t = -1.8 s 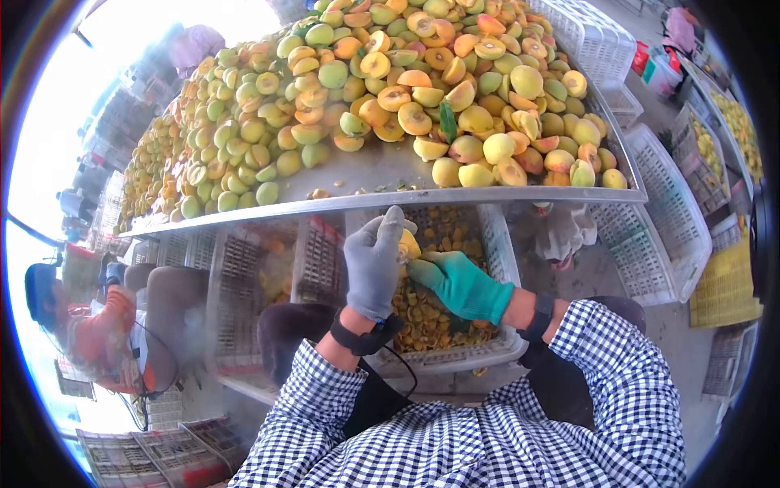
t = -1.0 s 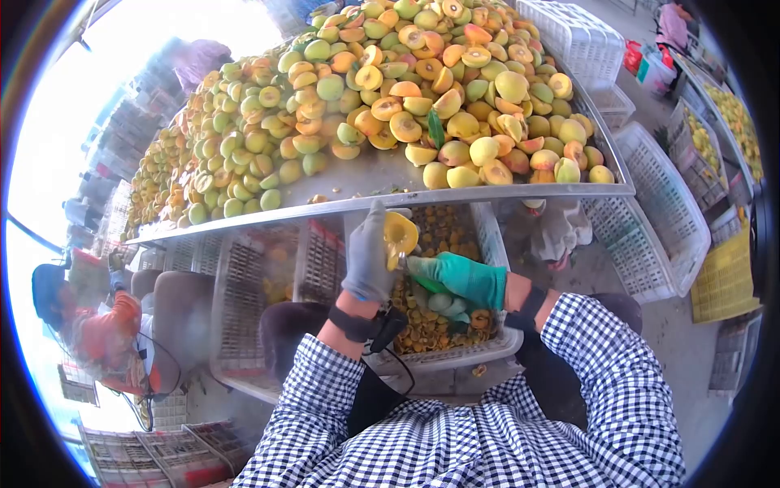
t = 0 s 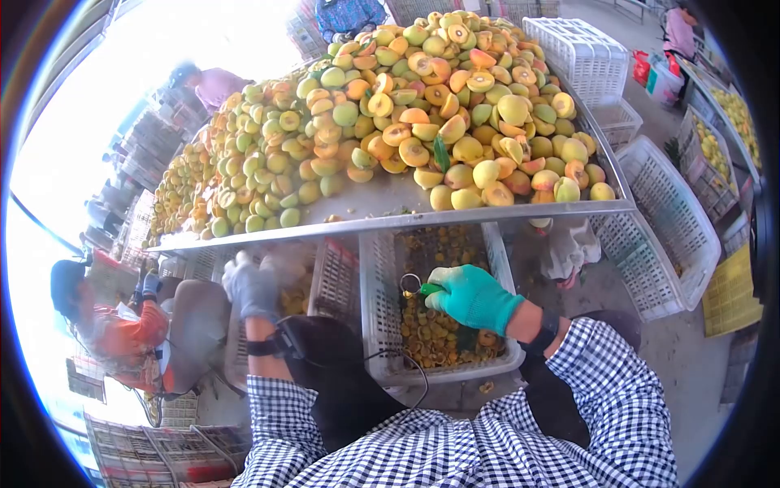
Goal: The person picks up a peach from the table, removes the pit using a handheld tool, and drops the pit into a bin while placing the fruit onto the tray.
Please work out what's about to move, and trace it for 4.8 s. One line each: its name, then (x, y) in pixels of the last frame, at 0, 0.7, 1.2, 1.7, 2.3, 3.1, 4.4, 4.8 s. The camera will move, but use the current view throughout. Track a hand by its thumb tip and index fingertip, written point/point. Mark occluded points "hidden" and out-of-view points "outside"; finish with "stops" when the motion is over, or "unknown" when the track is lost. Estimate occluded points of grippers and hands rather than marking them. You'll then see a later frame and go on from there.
green-handled pitting tool: (423, 288) (444, 221) (408, 257) (412, 271) (413, 259) (411, 277) (415, 259) (386, 297)
orange-yellow peach half: (358, 172) (367, 191) (390, 255) (394, 265) (395, 257) (402, 260) (385, 256) (360, 271)
left hand: (264, 259)/(249, 250) (380, 186)/(379, 183) (377, 221)/(399, 225) (391, 225)/(405, 232) (387, 218)/(401, 221) (404, 233)/(407, 232) (359, 217)/(393, 225) (337, 242)/(351, 239)
right hand: (427, 299)/(435, 289) (447, 236)/(450, 226) (420, 262)/(424, 255) (415, 278)/(420, 269) (423, 261)/(424, 252) (397, 295)/(399, 287) (423, 268)/(424, 259) (390, 309)/(389, 296)

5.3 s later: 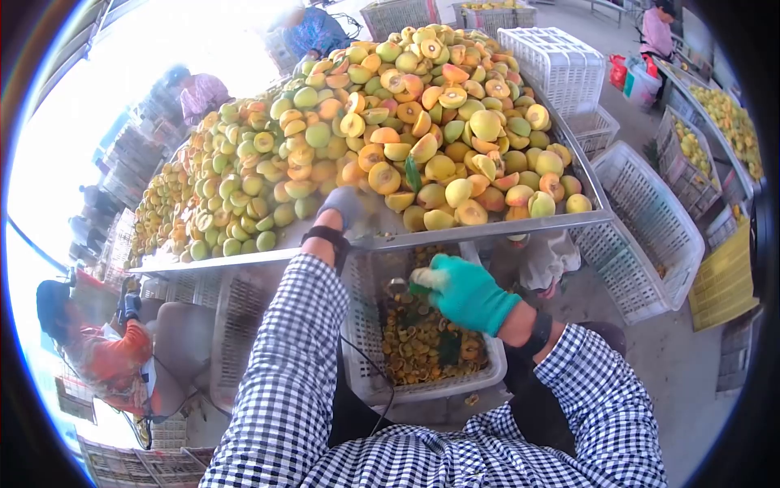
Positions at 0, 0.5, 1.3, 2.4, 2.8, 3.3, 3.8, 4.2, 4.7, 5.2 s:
green-handled pitting tool: (412, 288) (397, 272) (391, 286) (383, 277) (378, 267) (379, 266) (376, 281) (375, 296) (386, 311) (397, 316)
greenish-yellow peach half: (361, 231) (373, 261) (375, 270) (362, 267) (352, 261) (349, 262) (354, 263) (367, 275) (383, 289) (393, 295)
left hand: (365, 215)/(356, 205) (357, 235)/(382, 231) (360, 244)/(379, 254) (341, 247)/(361, 246) (330, 239)/(353, 236) (326, 242)/(350, 239) (334, 244)/(354, 240) (356, 242)/(377, 255) (379, 260)/(392, 269) (388, 263)/(406, 277)
right hand: (432, 293)/(424, 282) (409, 285)/(413, 272) (391, 297)/(395, 288) (387, 282)/(390, 274) (386, 266)/(386, 259) (387, 264)/(389, 258) (366, 300)/(374, 299) (363, 329)/(384, 328) (374, 349)/(389, 346) (388, 352)/(406, 348)

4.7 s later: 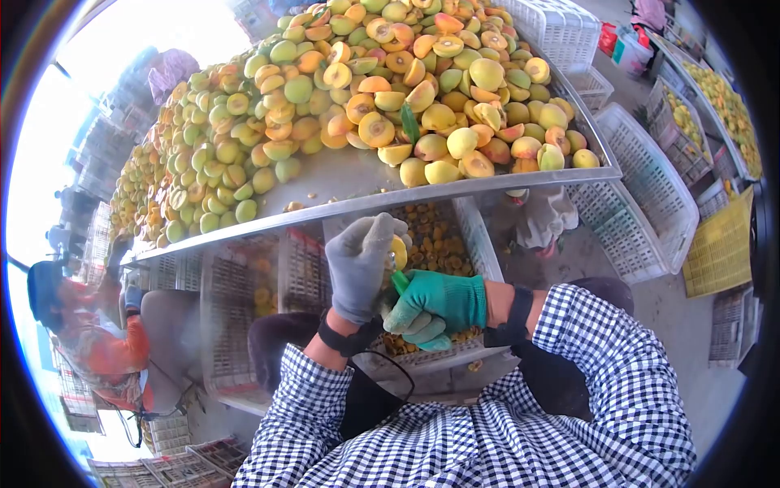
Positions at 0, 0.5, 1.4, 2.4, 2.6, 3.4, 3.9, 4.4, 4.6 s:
green-handled pitting tool: (399, 279) (411, 283) (416, 270) (431, 250) (467, 198) (419, 188) (404, 186) (379, 229) (382, 237)
greenish-yellow peach half: (397, 253) (409, 259) (360, 230) (238, 293) hidden hidden hidden hidden hidden
golden peach half: (377, 129) (377, 129) (377, 129) (377, 129) (370, 126) (399, 188) (375, 185) (363, 231) (365, 242)
left hand: (385, 218)/(399, 229) (395, 222)/(416, 238) (336, 202)/(368, 208) (342, 177)/(334, 174) (404, 144)/(388, 148) (379, 179)/(391, 169) (365, 167)/(378, 160) (330, 194)/(370, 201) (339, 205)/(369, 209)
right hand: (387, 326)/(405, 321) (404, 328)/(424, 322) (431, 282)/(434, 267) (452, 256)/(447, 245) (474, 212)/(464, 190) (409, 207)/(410, 200) (402, 201)/(412, 190) (383, 242)/(399, 219) (387, 249)/(404, 232)

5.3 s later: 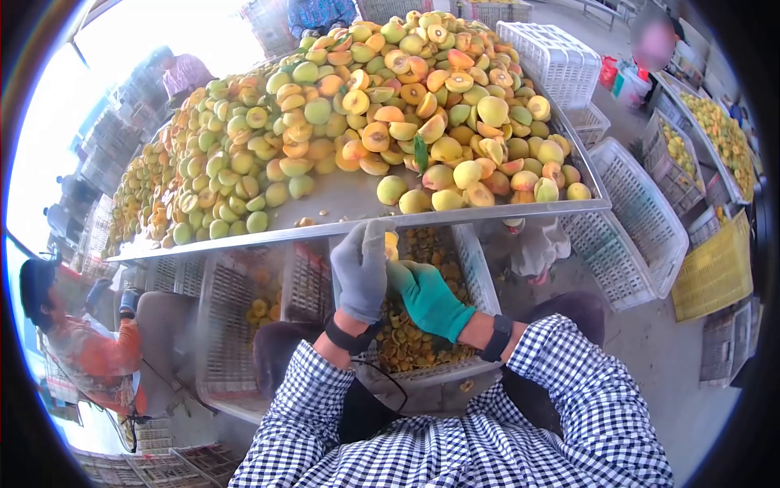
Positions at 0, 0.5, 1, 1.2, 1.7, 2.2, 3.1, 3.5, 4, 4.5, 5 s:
green-handled pitting tool: (394, 265) (408, 283) (418, 292) (403, 285) (401, 254) (378, 301) (424, 239) (409, 256) (400, 271) (398, 285) (396, 283)
golden peach half: (390, 246) (402, 246) (404, 263) (397, 258) (382, 245) hidden hidden hidden hidden hidden hidden
pale green-skinned peach half: (391, 190) (391, 190) (391, 190) (391, 190) (391, 190) (391, 190) (398, 235) (389, 248) (383, 261) stops
left hand: (374, 226)/(390, 227) (391, 225)/(410, 233) (395, 232)/(420, 242) (385, 229)/(412, 230) (359, 216)/(385, 220) (271, 254)/(259, 253) (390, 214)/(407, 205) (365, 225)/(385, 224) (375, 218)/(397, 239) (370, 226)/(391, 247) (371, 226)/(393, 245)
right hand: (389, 270)/(388, 279) (407, 253)/(403, 306) (415, 265)/(417, 314) (400, 284)/(418, 307) (406, 269)/(407, 255) (387, 319)/(388, 305) (436, 251)/(439, 240) (419, 259)/(422, 254) (397, 284)/(403, 268) (386, 300)/(389, 295) (385, 306)/(387, 304)

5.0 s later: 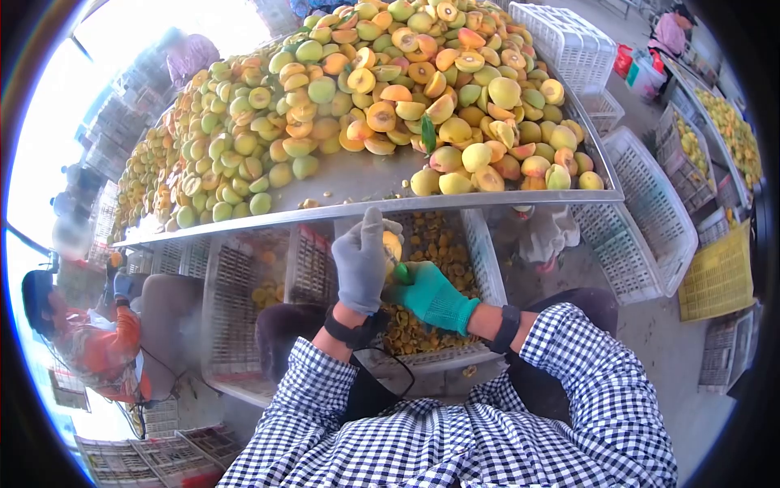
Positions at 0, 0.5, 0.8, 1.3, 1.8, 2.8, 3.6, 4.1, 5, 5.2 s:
green-handled pitting tool: (400, 270) (406, 276) (407, 274) (411, 282) (417, 279) (415, 288) (409, 280) (421, 274) (443, 265) (445, 234)
pale green-skinned peach half: (391, 248) (396, 255) (402, 249) (408, 261) (413, 260) (400, 284) (385, 293) hidden hidden hidden
deep orange peach half: hidden hidden hidden hidden hidden hidden hidden hidden (373, 150) (357, 128)
left hand: (373, 211)/(396, 230) (383, 211)/(406, 236) (384, 210)/(409, 230) (402, 216)/(422, 246) (406, 214)/(425, 246) (381, 242)/(412, 264) (358, 253)/(383, 264) (286, 271)/(277, 270) (372, 147)/(374, 131) (350, 128)/(355, 122)
right hand: (387, 293)/(389, 290) (391, 304)/(397, 308) (391, 301)/(395, 306) (393, 311)/(399, 312) (401, 303)/(414, 310) (412, 304)/(422, 290) (406, 295)/(415, 283) (454, 286)/(452, 277) (462, 271)/(460, 263) (454, 252)/(449, 231)

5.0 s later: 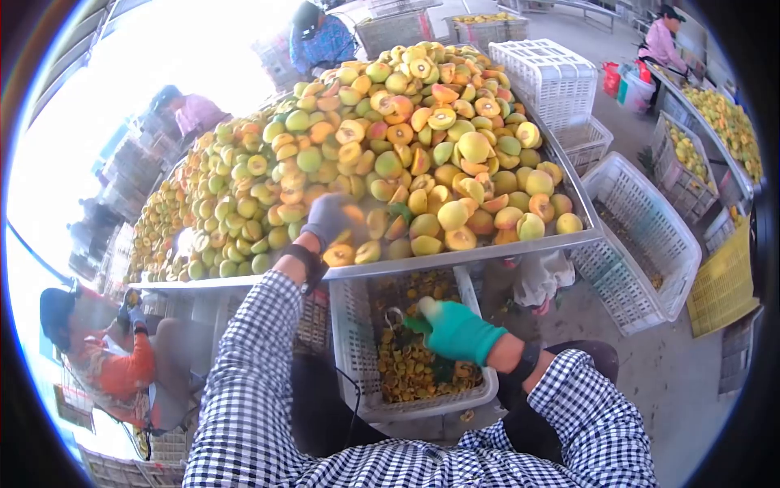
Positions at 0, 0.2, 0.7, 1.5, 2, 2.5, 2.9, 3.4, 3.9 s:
green-handled pitting tool: (411, 322) (404, 297) (372, 293) (362, 320) (372, 297) (389, 319) (397, 289) (368, 305) (360, 308)
deep orange peach half: (353, 217) (331, 201) (353, 291) (345, 290) (350, 292) hidden hidden hidden hidden
light orange peach half: hidden (336, 257) (336, 257) (336, 257) (336, 257) (336, 257) (336, 246) (351, 295) (355, 291)
left hand: (352, 214)/(354, 199) (324, 202)/(330, 195) (342, 264)/(367, 268) (330, 258)/(357, 268) (331, 273)/(356, 266) (270, 292)/(253, 285) (336, 241)/(335, 232) (335, 270)/(362, 269) (327, 270)/(354, 272)
right hand: (428, 328)/(428, 320) (412, 313)/(408, 294) (380, 306)/(384, 287) (364, 300)/(358, 337) (374, 309)/(377, 290) (394, 333)/(401, 319) (402, 301)/(400, 284) (367, 316)/(384, 310) (359, 310)/(372, 310)

